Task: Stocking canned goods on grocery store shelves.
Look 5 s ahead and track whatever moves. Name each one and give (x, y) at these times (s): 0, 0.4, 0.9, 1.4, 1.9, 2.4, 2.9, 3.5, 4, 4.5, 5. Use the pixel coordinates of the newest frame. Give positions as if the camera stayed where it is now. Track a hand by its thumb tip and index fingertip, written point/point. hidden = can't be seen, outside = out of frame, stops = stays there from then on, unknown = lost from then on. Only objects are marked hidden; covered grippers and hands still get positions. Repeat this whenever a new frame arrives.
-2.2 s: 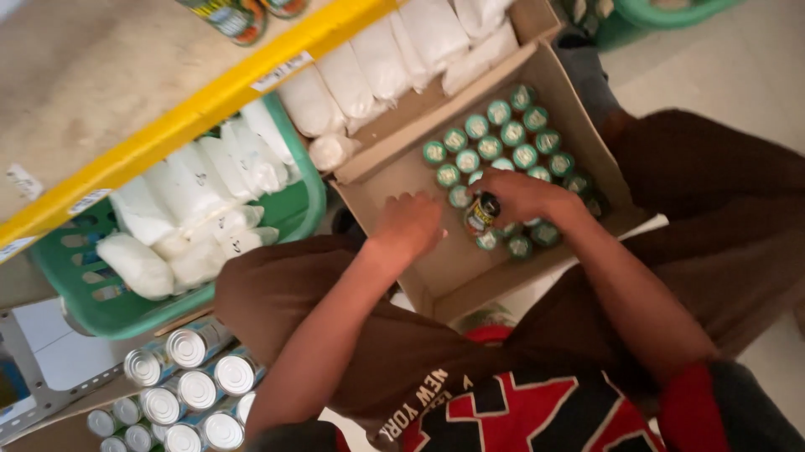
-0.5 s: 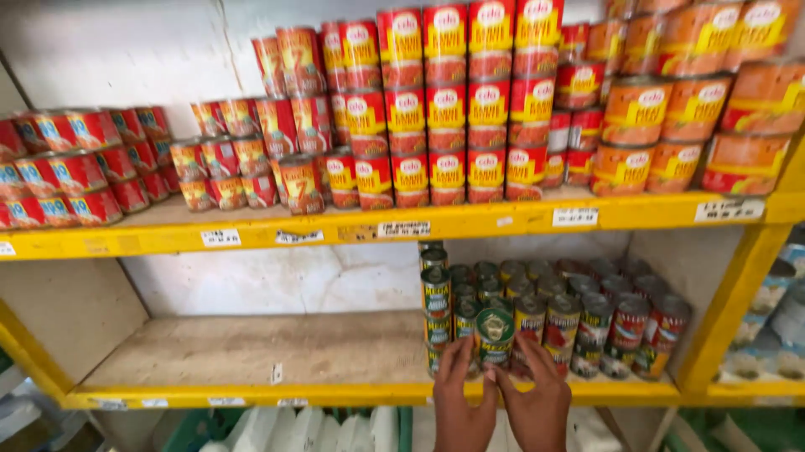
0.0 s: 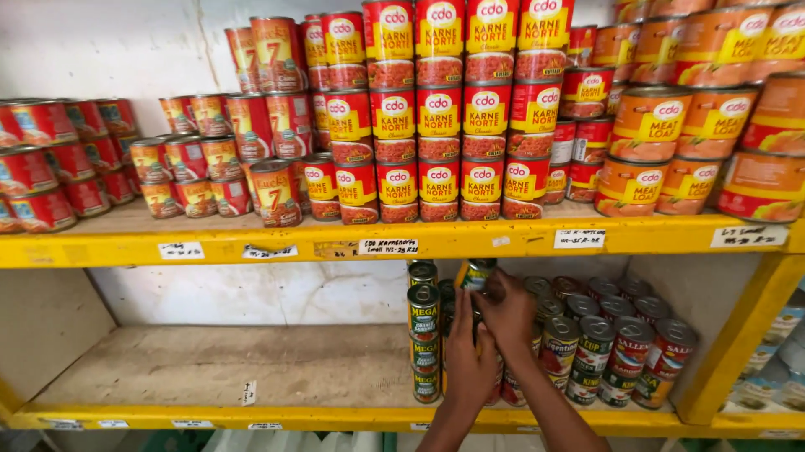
green Mega sardine can: (475, 274) (459, 271) (456, 270) (460, 255) stops
left hand: (483, 323)/(466, 292) (484, 328)/(465, 294) (488, 335)/(466, 298) (501, 364)/(501, 343) outside outside outside outside outside outside outside
right hand: (473, 290)/(489, 271) (457, 282)/(468, 266) (453, 284)/(464, 264) (482, 284)/(495, 267) outside outside outside outside outside outside outside

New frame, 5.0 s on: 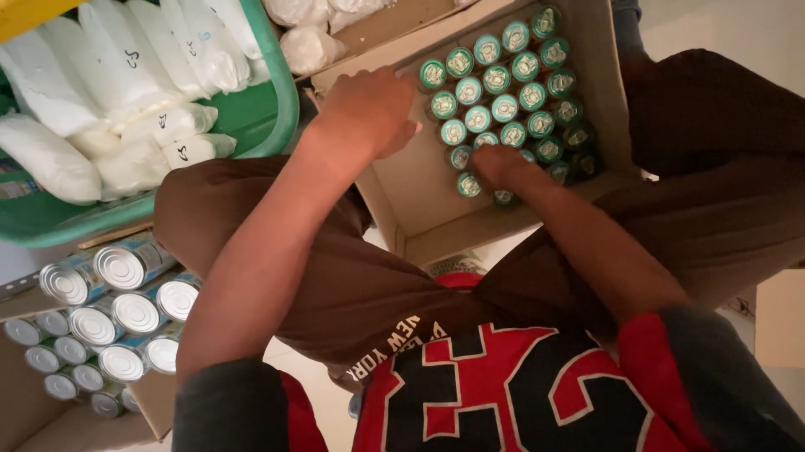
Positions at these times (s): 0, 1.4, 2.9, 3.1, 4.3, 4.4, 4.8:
green Mega sardine can: (468, 185) (458, 133) (410, 38) (412, 46) hidden hidden outside
left hand: (414, 129)/(398, 98) (450, 176)/(465, 99) (387, 59)/outside (376, 76)/outside unknown
right hand: (486, 181)/(487, 175) (490, 123)/(481, 102) (431, 75)/(431, 20) (434, 83)/(436, 36) unknown

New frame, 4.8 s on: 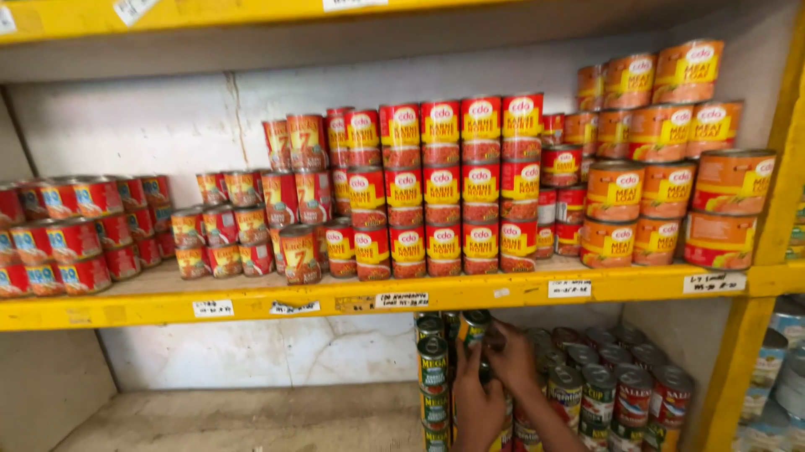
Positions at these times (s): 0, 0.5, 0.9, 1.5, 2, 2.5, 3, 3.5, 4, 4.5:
green Mega sardine can: (473, 328) (462, 329) (466, 329) (464, 332) (466, 334) (458, 341) stops
left hand: (490, 380)/(476, 340) (495, 373)/(479, 341) (499, 378)/(477, 343) (510, 376)/(495, 348) (517, 389)/(500, 355) outside outside outside outside outside
right hand: (484, 344)/(490, 326) (478, 344)/(479, 320) (477, 349)/(481, 325) (482, 358)/(480, 333) (489, 364)/(485, 332) outside outside outside outside outside

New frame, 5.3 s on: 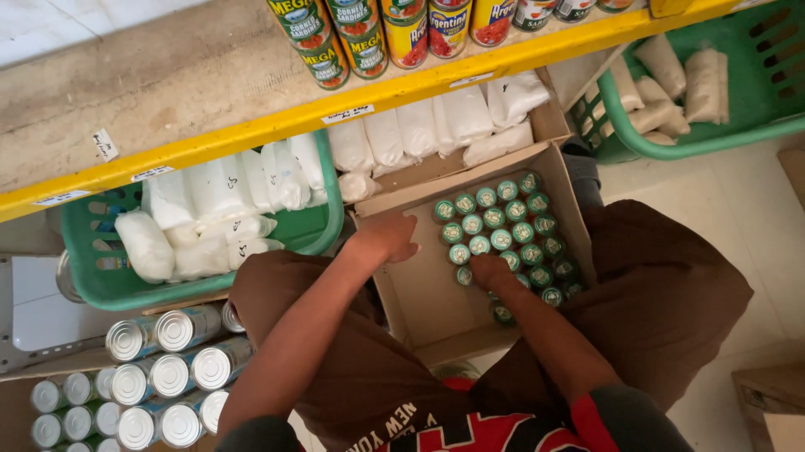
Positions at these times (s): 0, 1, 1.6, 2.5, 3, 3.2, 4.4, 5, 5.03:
green Mega sardine can: (464, 275) (459, 262) (451, 210) (430, 155) outside outside outside stops
left hand: (417, 250)/(405, 231) (429, 261)/(427, 240) (431, 223)/(437, 198) (422, 185)/(416, 134) (364, 70)/outside (372, 84)/outside (394, 100)/(310, 1) (407, 108)/(338, 28) (408, 108)/(340, 28)
right hand: (478, 273)/(477, 269) (472, 257)/(471, 251) (482, 189)/(471, 190) (454, 167)/(457, 122) (386, 32)/outside outside outside outside outside

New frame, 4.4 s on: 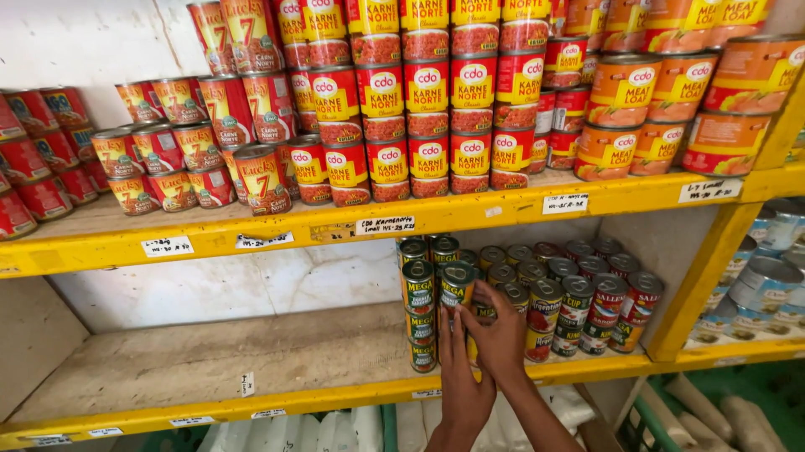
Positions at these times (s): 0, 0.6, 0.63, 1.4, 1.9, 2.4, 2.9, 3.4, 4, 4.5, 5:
green Mega sardine can: (457, 285) (450, 283) (449, 284) (463, 267) stops
left hand: (483, 358)/(453, 310) (489, 364)/(460, 322) (489, 365)/(461, 322) (483, 365)/(463, 319) (533, 383)/(533, 359) (539, 396)/(529, 372) outside/(470, 438) outside outside outside/(500, 444) outside/(493, 449)
right hand: (459, 306)/(473, 278) (458, 303)/(469, 279) (458, 303)/(469, 279) (533, 366)/(537, 342) outside outside outside outside outside outside outside

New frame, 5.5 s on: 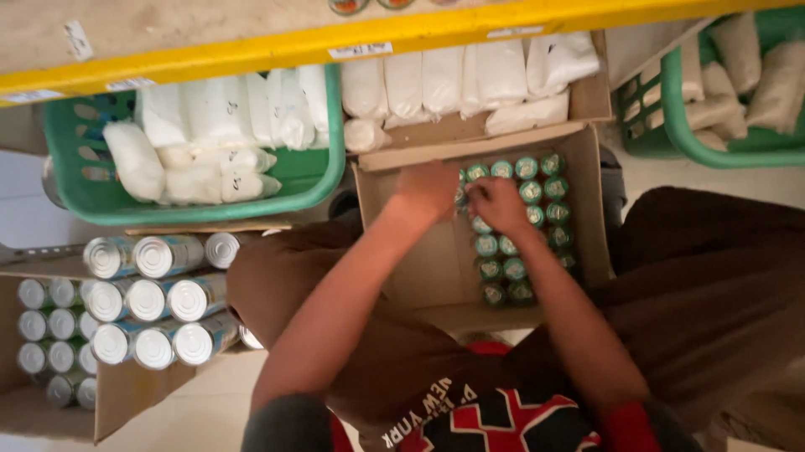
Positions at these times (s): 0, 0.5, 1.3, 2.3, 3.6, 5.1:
green Mega sardine can: (463, 198) (486, 147) (526, 145) (441, 104) hidden outside
left hand: (445, 203)/(443, 179) (479, 193)/(492, 126) (503, 219)/(522, 111) (476, 102)/(414, 53) outside outside
right hand: (469, 191)/(469, 200) (493, 167)/(500, 120) (512, 171)/(526, 118) (451, 167)/(478, 79) outside outside

